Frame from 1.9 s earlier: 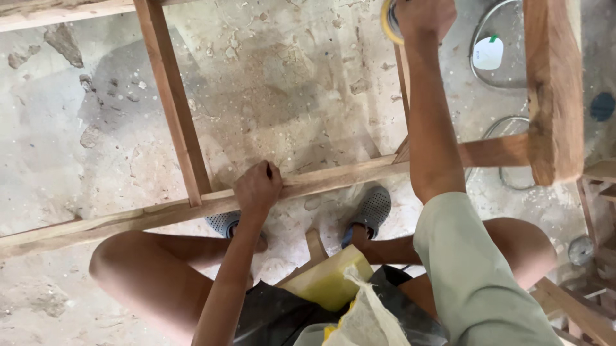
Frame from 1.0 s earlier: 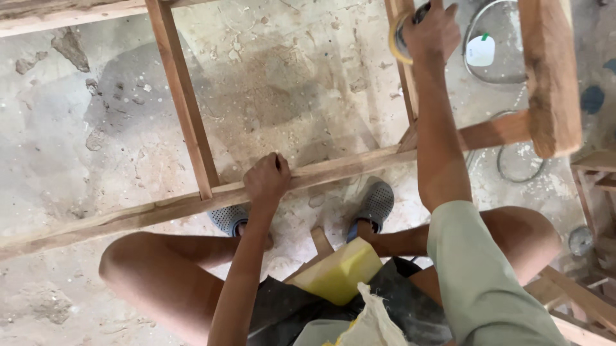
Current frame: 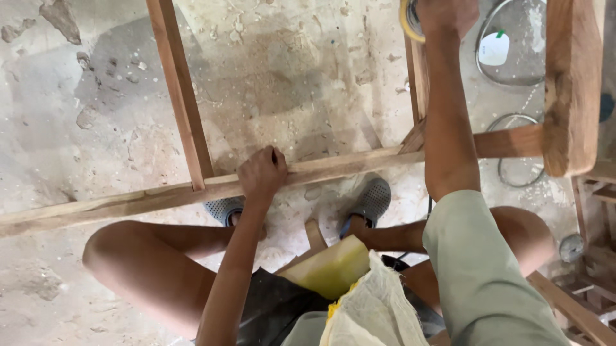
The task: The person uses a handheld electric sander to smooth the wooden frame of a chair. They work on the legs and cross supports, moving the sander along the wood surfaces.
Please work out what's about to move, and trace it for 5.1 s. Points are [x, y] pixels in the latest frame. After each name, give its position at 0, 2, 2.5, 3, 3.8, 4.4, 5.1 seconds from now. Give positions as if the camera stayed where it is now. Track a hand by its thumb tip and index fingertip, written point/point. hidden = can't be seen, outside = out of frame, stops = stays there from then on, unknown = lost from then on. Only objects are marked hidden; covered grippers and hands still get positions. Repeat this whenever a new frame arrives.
handheld orbital sander with yellow pad: [422, 15] hidden hidden outside outside outside outside
left hand: [277, 149]/[273, 157] [277, 151]/[274, 160] [278, 154]/[274, 162] [287, 154]/[282, 163] [281, 159]/[278, 166] [311, 175]/[318, 166] [303, 213]/[305, 202]

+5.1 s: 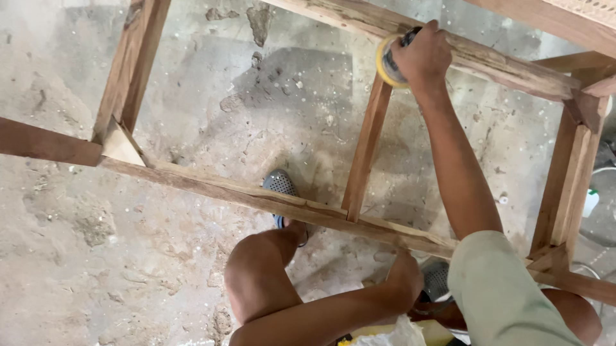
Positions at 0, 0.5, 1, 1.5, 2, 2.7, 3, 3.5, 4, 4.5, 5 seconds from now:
handheld orbital sander with yellow pad: [401, 58] [386, 104] [361, 193] [488, 221] [482, 225] [305, 185] [288, 184] [450, 210] [429, 210] [296, 203] [149, 172]
left hand: [408, 289]/[408, 277] [385, 302]/[387, 292] [374, 289]/[382, 285] [385, 234]/[388, 215] [378, 212]/[382, 187] [313, 162]/[316, 155] [293, 160]/[296, 165] [487, 200]/[485, 185] [466, 200]/[462, 189] [297, 184]/[302, 179] [106, 146]/[127, 145]
right hand: [400, 40]/[436, 25] [377, 101]/[400, 77] [349, 195]/[371, 166] [482, 209]/[513, 203] [474, 215]/[499, 206] [291, 168]/[299, 171] [282, 180]/[288, 182] [441, 215]/[457, 204] [430, 208]/[440, 186] [295, 194]/[297, 173] [137, 169]/[144, 152]

